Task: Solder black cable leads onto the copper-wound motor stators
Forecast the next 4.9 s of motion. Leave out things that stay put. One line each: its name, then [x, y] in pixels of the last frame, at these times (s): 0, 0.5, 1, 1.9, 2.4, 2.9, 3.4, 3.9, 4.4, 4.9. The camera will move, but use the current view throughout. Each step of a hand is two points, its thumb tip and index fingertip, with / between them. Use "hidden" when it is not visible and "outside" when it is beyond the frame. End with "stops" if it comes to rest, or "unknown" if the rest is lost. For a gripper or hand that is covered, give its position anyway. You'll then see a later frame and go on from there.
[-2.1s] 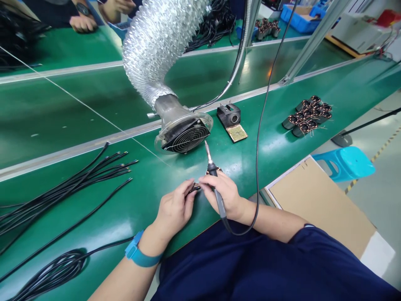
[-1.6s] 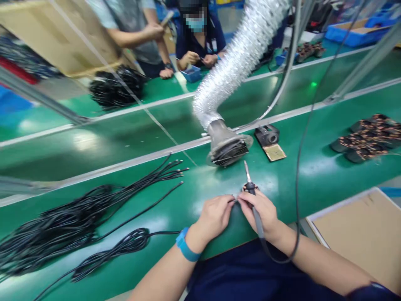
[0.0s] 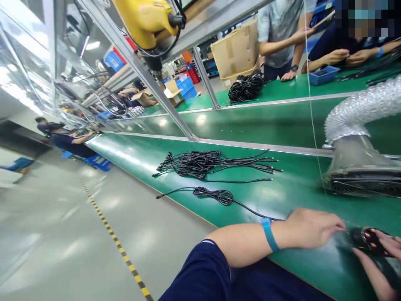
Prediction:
soldering iron: [385, 268] [390, 248] [386, 248] outside [385, 245] [390, 248] outside [397, 258] [372, 242] [377, 240]
copper-wound motor stator: [372, 241] [370, 239] [382, 235] [389, 240] [381, 237] [380, 234] [395, 238] [384, 236] [370, 232] [373, 230]
bundled black cable: [214, 196] [225, 196] [250, 200] [255, 202] stops
left hand: [342, 230]/[346, 231] [338, 223]/[345, 230] [334, 223]/[340, 227] [332, 229]/[343, 232] [334, 224]/[340, 225] [330, 223]/[339, 225] [326, 225]/[338, 228] [327, 227]/[339, 230] [330, 228]/[344, 232] [330, 222]/[339, 224]
right hand: [356, 254]/[367, 232] [357, 244]/[356, 234] [364, 240]/[358, 229] [363, 246]/[371, 234] [363, 238]/[361, 230] [356, 240]/[362, 230] [381, 257]/[381, 240] [367, 251]/[368, 236] [354, 236]/[346, 224] [356, 234]/[351, 223]

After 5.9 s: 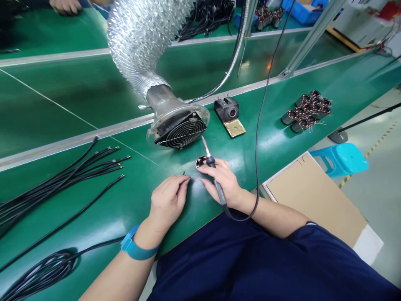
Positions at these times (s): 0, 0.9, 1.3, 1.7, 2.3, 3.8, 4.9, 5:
soldering iron: [214, 172] [209, 168] [213, 167] [236, 187] [231, 178] [234, 195] stops
bundled black cable: [50, 268] [56, 260] [58, 260] [55, 261] [56, 262] [60, 259] stops
right hand: [202, 179]/[196, 170] [200, 177]/[194, 166] [209, 173]/[196, 162] [225, 202]/[215, 165] [217, 180]/[212, 164] [216, 193]/[209, 182] stops

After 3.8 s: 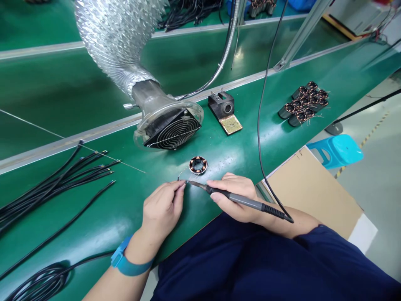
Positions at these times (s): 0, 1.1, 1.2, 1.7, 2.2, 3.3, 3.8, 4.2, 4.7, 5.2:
soldering iron: [233, 197] [232, 197] [232, 197] [236, 195] [233, 166] [226, 170] stops
copper-wound motor stator: [198, 166] [198, 166] [198, 166] [198, 166] [198, 166] [214, 175] stops
bundled black cable: [43, 282] [41, 282] [40, 281] [40, 282] [35, 285] [49, 282] [54, 283] [54, 280] [33, 293] [35, 296]
left hand: [183, 187]/[185, 183] [184, 188]/[186, 183] [184, 188]/[187, 183] [184, 188]/[187, 184] [184, 189]/[187, 184] [196, 185]/[193, 197] [198, 181]/[190, 191] [201, 180]/[193, 187] [204, 188]/[191, 198] [209, 197]/[201, 201]
right hand: [214, 196]/[205, 185] [212, 198]/[204, 185] [212, 198]/[204, 185] [216, 195]/[207, 182] [222, 168]/[217, 151] [210, 188]/[212, 168] stops

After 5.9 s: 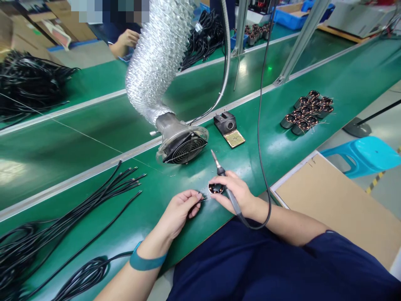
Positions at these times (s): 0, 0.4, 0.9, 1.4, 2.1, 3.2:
soldering iron: [226, 183] [213, 188] [213, 187] [214, 188] stops
left hand: [205, 193]/[201, 201] [205, 199]/[199, 203] [206, 205]/[196, 204] [206, 200]/[201, 203] [209, 202]/[201, 201] [203, 198]/[202, 199]
right hand: [212, 196]/[211, 183] [205, 198]/[201, 191] [206, 195]/[200, 190] [208, 196]/[202, 193] stops

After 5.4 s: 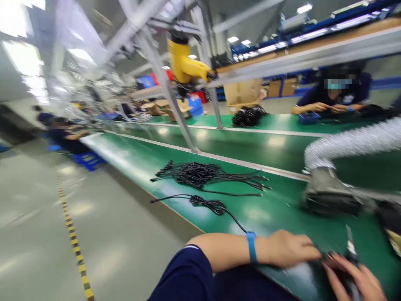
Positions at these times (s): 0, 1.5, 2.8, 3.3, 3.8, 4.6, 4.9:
soldering iron: [355, 268] [337, 263] outside outside stops
copper-wound motor stator: [332, 262] [327, 256] [335, 261] [317, 239] [328, 229] stops
bundled black cable: [208, 204] [221, 202] [207, 201] [215, 198] stops
copper-wound motor stator: hidden hidden hidden hidden outside [369, 296] [353, 276]
left hand: [310, 258]/[313, 260] [313, 250]/[309, 256] [241, 215]/[236, 211] unknown
right hand: [324, 263]/[325, 244] [321, 256]/[318, 248] outside/[389, 229] [312, 256]/[321, 234] outside outside outside

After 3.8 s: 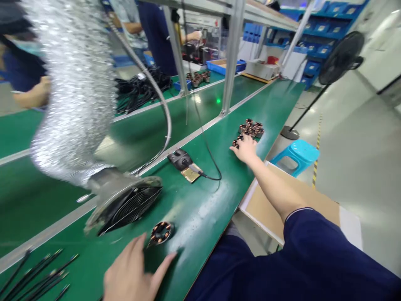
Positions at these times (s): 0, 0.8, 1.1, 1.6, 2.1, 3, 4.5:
copper-wound motor stator: [239, 144] [202, 227] [190, 234] [186, 242] [177, 254] [172, 260] [174, 260]
left hand: [168, 253]/[150, 228] [169, 266]/[159, 248] [176, 246]/[170, 227] [180, 236]/[175, 243] [165, 259]/[161, 257] [153, 274]/[151, 284] outside/[43, 289]
right hand: [232, 147]/[239, 143] [207, 232]/[204, 232] [203, 222]/[205, 216] [183, 258]/[183, 235] [182, 272]/[159, 251] [177, 292]/[157, 257] [179, 278]/[155, 272]

